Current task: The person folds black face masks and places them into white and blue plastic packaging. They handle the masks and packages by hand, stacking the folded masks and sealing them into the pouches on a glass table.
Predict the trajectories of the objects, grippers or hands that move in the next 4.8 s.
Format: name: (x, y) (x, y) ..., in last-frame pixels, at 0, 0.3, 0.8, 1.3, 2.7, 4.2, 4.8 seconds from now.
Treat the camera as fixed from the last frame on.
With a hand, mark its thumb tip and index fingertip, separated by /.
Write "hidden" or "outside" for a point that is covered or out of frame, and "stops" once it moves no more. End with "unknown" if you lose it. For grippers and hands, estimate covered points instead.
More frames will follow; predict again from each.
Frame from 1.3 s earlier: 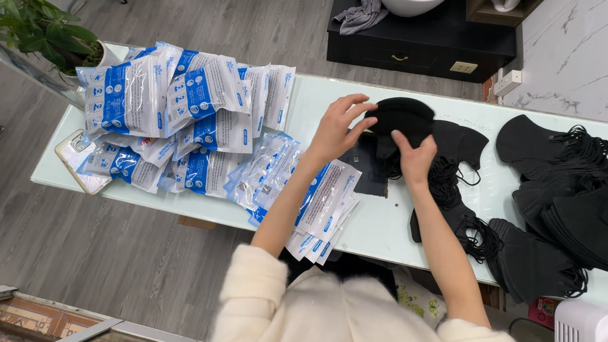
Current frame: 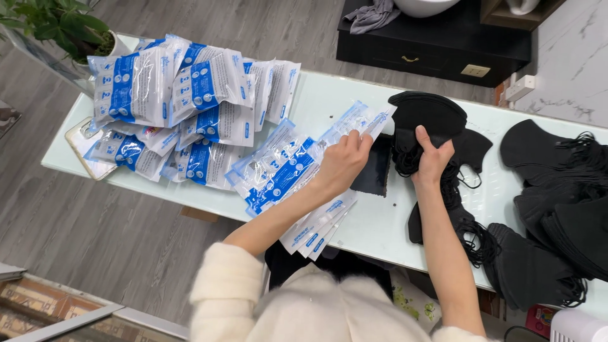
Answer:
stack of black face masks: (426, 122) (435, 122) (394, 138) (387, 149) (378, 158) (379, 159) (394, 159)
white and blue plastic pouch: (350, 133) (335, 130) (325, 134) (328, 125) (327, 132) (340, 112) (366, 101)
left hand: (357, 142)/(360, 144) (357, 153)/(360, 150) (355, 139)/(355, 127) (365, 136)/(373, 125) (369, 135)/(362, 145) (379, 137)/(376, 139) (391, 145)/(392, 140)
right hand: (419, 125)/(436, 116) (430, 123)/(446, 116) (393, 141)/(402, 132) (376, 153)/(384, 143) (372, 151)/(384, 134) (375, 146)/(379, 136) (398, 136)/(402, 124)

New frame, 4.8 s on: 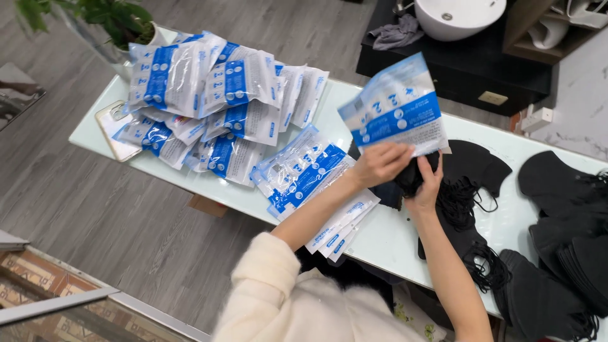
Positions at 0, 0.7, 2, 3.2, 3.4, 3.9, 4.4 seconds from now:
white and blue plastic pouch: (395, 112) (403, 151) (382, 152) (390, 154) (393, 157) (389, 160) (385, 164)
left hand: (412, 158)/(413, 153) (399, 139)/(390, 117) (380, 125)/(389, 134) (369, 120)/(375, 127) (378, 127)/(383, 124) (385, 131)/(385, 129) (385, 133)/(386, 135)
right hand: (422, 149)/(426, 138) (430, 141)/(428, 126) (394, 144)/(394, 131) (439, 143)/(439, 140) (452, 154)/(443, 149) (425, 134)/(428, 148) (412, 137)/(413, 145)

